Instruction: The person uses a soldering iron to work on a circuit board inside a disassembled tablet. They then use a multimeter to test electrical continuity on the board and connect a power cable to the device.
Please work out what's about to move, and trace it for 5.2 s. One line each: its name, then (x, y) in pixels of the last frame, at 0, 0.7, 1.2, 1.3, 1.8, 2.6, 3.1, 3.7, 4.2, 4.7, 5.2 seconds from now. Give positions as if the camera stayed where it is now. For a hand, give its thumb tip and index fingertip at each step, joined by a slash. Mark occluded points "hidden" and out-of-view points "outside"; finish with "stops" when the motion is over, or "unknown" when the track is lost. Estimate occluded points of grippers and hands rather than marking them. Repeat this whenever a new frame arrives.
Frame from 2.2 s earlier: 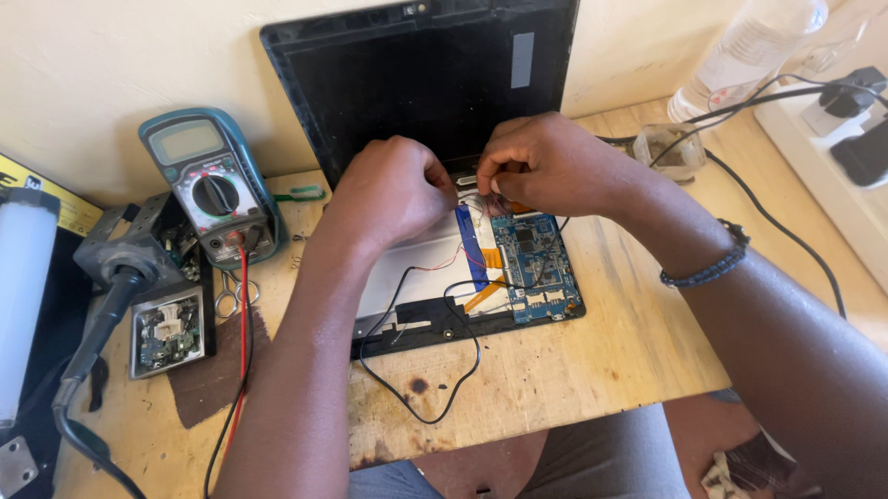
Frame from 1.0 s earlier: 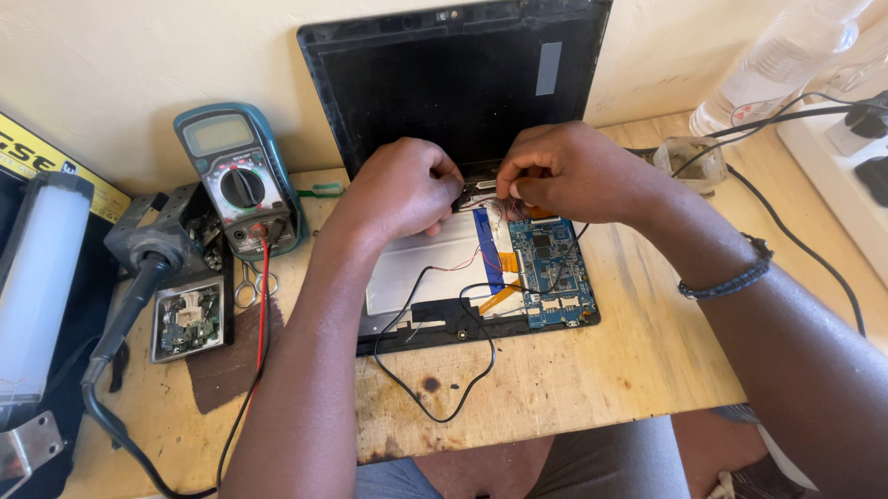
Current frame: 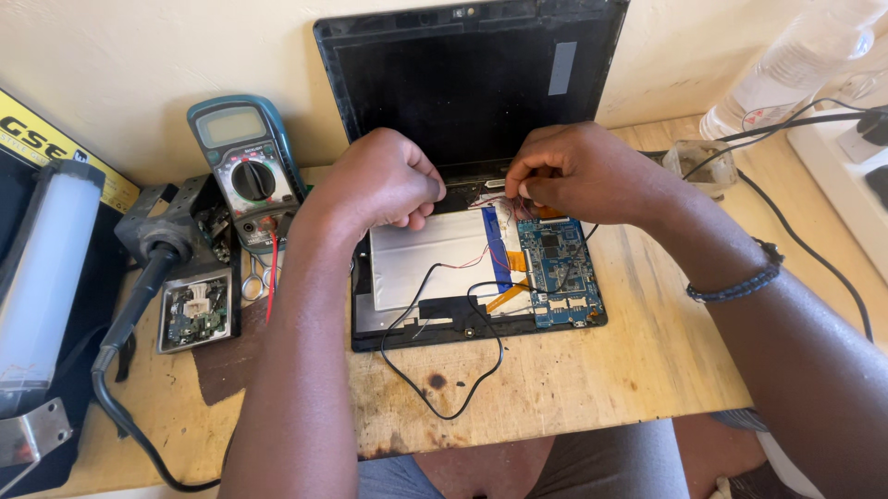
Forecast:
left hand: (435, 194)/(439, 200) (442, 198)/(442, 199) (440, 196)/(438, 198) (440, 194)/(436, 196) (441, 199)/(435, 201) (460, 181)/(434, 197) (459, 181)/(433, 197) (455, 182)/(430, 200) (458, 174)/(438, 191) (495, 172)/(493, 179) (490, 164)/(492, 175)
right hand: (525, 190)/(514, 194) (525, 187)/(512, 192) (509, 201)/(510, 195) (509, 213)/(515, 204) (504, 218)/(516, 209) (518, 197)/(506, 199) (531, 193)/(516, 200) (511, 203)/(514, 201) (509, 207)/(518, 200) (503, 188)/(516, 199) (514, 185)/(513, 188)

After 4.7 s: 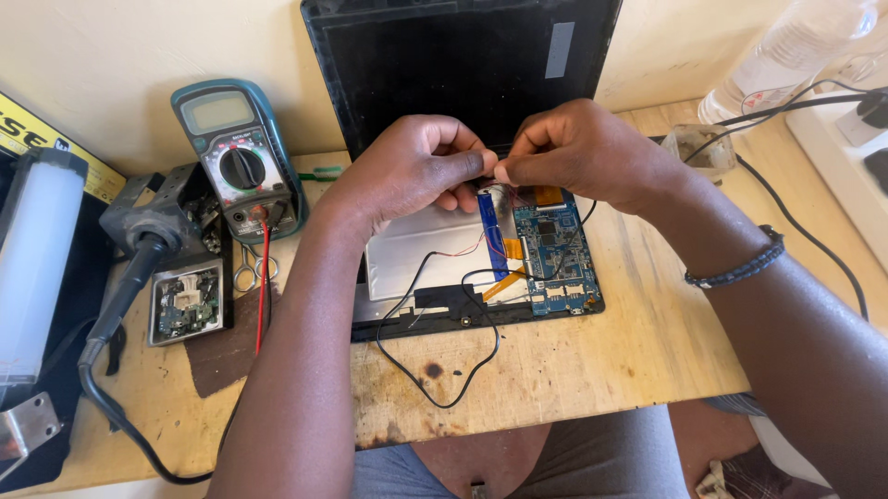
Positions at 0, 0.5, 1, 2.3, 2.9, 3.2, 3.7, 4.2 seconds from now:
soldering iron with dark handle: (142, 259) (142, 259) (142, 259) (142, 259) (142, 259) (142, 259) (142, 259) (134, 280)
thin red and black wires: (499, 184) (500, 178) (504, 183) (506, 177) (503, 176) (501, 175) (509, 165) (511, 167)
left hand: (491, 156)/(489, 164) (486, 148)/(488, 160) (473, 176)/(501, 161) (497, 171)/(500, 169) (480, 142)/(484, 136) (493, 163)/(491, 162) (497, 169)/(498, 172) (500, 173)/(501, 175)
right hand: (500, 173)/(512, 185) (511, 170)/(510, 174) (515, 171)/(514, 172) (525, 160)/(516, 150) (387, 182)/(384, 152) (172, 262)/(135, 239) (168, 280)/(78, 251) (115, 345)/(100, 328)

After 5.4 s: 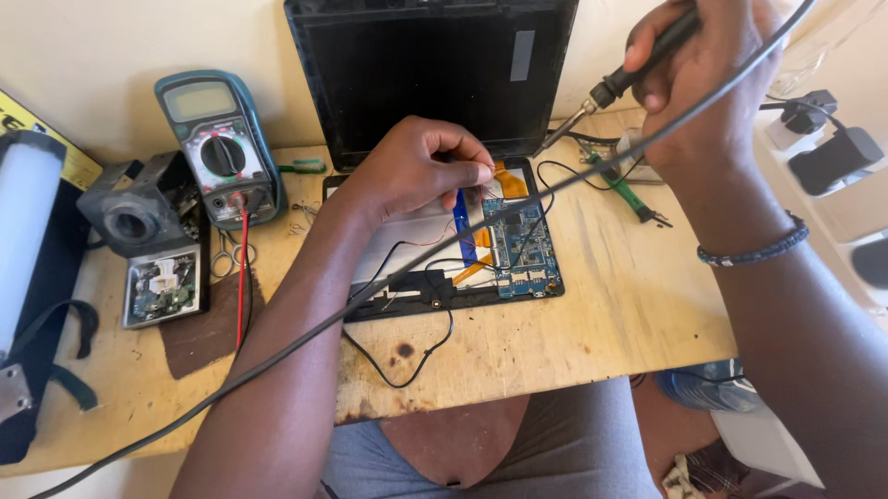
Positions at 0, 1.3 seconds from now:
soldering iron with dark handle: (622, 80) (583, 114)
right hand: outside/(684, 5) (597, 52)/(593, 55)

